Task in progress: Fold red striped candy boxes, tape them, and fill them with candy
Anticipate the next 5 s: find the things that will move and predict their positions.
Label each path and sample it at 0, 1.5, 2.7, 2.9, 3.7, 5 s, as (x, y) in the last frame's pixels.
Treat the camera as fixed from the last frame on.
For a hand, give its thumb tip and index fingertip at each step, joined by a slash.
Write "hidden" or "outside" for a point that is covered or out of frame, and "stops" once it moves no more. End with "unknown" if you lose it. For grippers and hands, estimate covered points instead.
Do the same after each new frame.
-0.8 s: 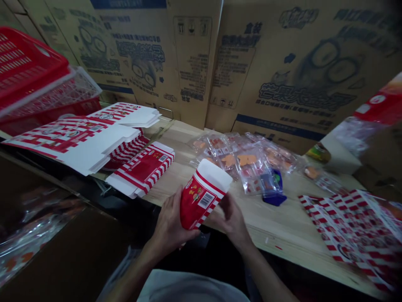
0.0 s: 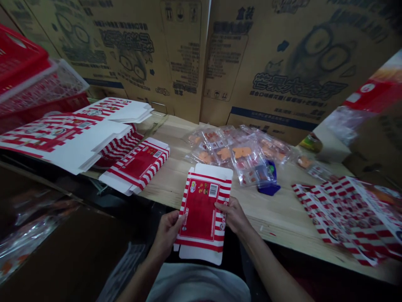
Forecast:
red striped candy box: (202, 214) (199, 244) (200, 247) (202, 247) (203, 244) (204, 244)
left hand: (188, 215)/(191, 220) (192, 203)/(191, 201) (192, 207)/(191, 213) (194, 212)/(193, 213) (198, 210)/(195, 210) (200, 212)/(200, 210)
right hand: (216, 204)/(213, 197) (216, 207)/(216, 206) (217, 213)/(218, 215) (217, 218)/(215, 219) (273, 180)/(274, 184) unknown

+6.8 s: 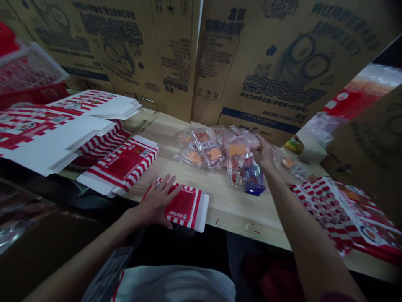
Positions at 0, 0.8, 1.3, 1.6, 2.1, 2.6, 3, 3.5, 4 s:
red striped candy box: (179, 205) (175, 202) (176, 204) (180, 206) (187, 201) (190, 242) (186, 256) (182, 259) (181, 258)
clear candy packet: (242, 164) (228, 219) (220, 208) (218, 209) hidden hidden hidden hidden hidden
left hand: (169, 225)/(180, 187) (179, 220)/(185, 187) (177, 230)/(186, 191) (180, 229)/(189, 193) (196, 225)/(179, 185) (184, 227)/(180, 200) (178, 216)/(174, 223) (174, 221)/(177, 221) (174, 215)/(171, 220)
right hand: (250, 147)/(252, 139) (218, 196)/(207, 192) (234, 195)/(232, 191) (231, 207)/(228, 198) (209, 213)/(219, 211) (210, 218)/(212, 206) (205, 221)/(204, 227) (203, 218)/(199, 223) (195, 216)/(198, 218)

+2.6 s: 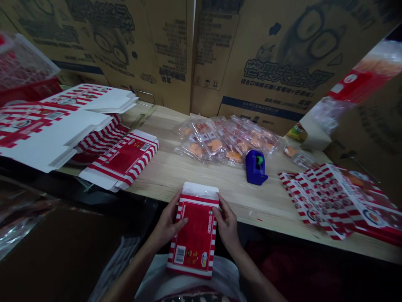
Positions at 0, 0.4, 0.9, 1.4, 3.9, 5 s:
red striped candy box: (195, 231) (192, 244) (188, 246) (187, 245) (193, 245) (197, 246)
left hand: (188, 217)/(183, 192) (182, 207)/(178, 214) (178, 211)/(181, 212) (178, 206)/(176, 210) (187, 207)/(185, 209) (199, 211)/(196, 213)
right hand: (214, 208)/(216, 196) (209, 211)/(208, 217) (207, 208)/(203, 212) (199, 206)/(202, 208) unknown

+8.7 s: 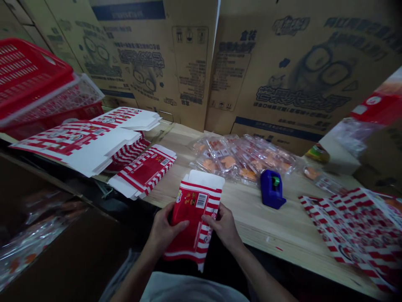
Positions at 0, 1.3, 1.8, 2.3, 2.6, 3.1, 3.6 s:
red striped candy box: (193, 218) (204, 251) (203, 254) (201, 256) (202, 253) (201, 254) (206, 253)
left hand: (189, 220)/(182, 203) (192, 213)/(193, 202) (194, 212)/(191, 204) (194, 215)/(190, 220) (193, 215)/(190, 218) (194, 215)/(192, 221) (197, 215)/(198, 219)
right hand: (202, 216)/(204, 203) (223, 215)/(221, 205) (222, 217)/(219, 207) (221, 220)/(219, 216) (220, 216)/(220, 215) (219, 224)/(219, 223) (222, 220)/(224, 217)

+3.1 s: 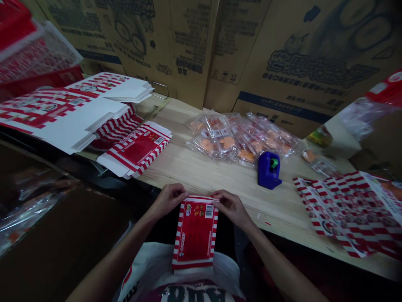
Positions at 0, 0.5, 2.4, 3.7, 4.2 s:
red striped candy box: (195, 232) (199, 231) (199, 232) (173, 234) (187, 198)
left hand: (190, 194)/(188, 199) (193, 195)/(194, 198) (197, 198)/(197, 195) (202, 203)/(203, 201) (166, 174)/(164, 174)
right hand: (214, 203)/(214, 202) (218, 199)/(220, 197) (274, 186)/(273, 190) (200, 211)/(203, 206) (218, 159)/(217, 162)

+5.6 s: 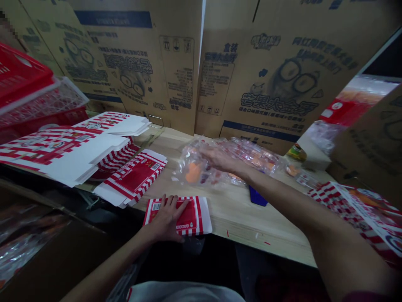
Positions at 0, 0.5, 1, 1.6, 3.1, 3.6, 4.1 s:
red striped candy box: (178, 216) (176, 210) (179, 215) (181, 213) (198, 267) (197, 269) (196, 271)
clear candy packet: (196, 164) (235, 212) (225, 216) (221, 212) hidden hidden hidden
left hand: (180, 242)/(187, 201) (182, 230)/(183, 194) (184, 233)/(189, 200) (189, 238)/(192, 200) (192, 234)/(186, 232) (185, 227)/(183, 218) (185, 228)/(188, 229)
right hand: (206, 158)/(201, 160) (234, 187)/(226, 178) (209, 206)/(202, 205) (231, 204)/(228, 199) (214, 231)/(213, 235) (210, 227)/(208, 224) (209, 228)/(207, 228)

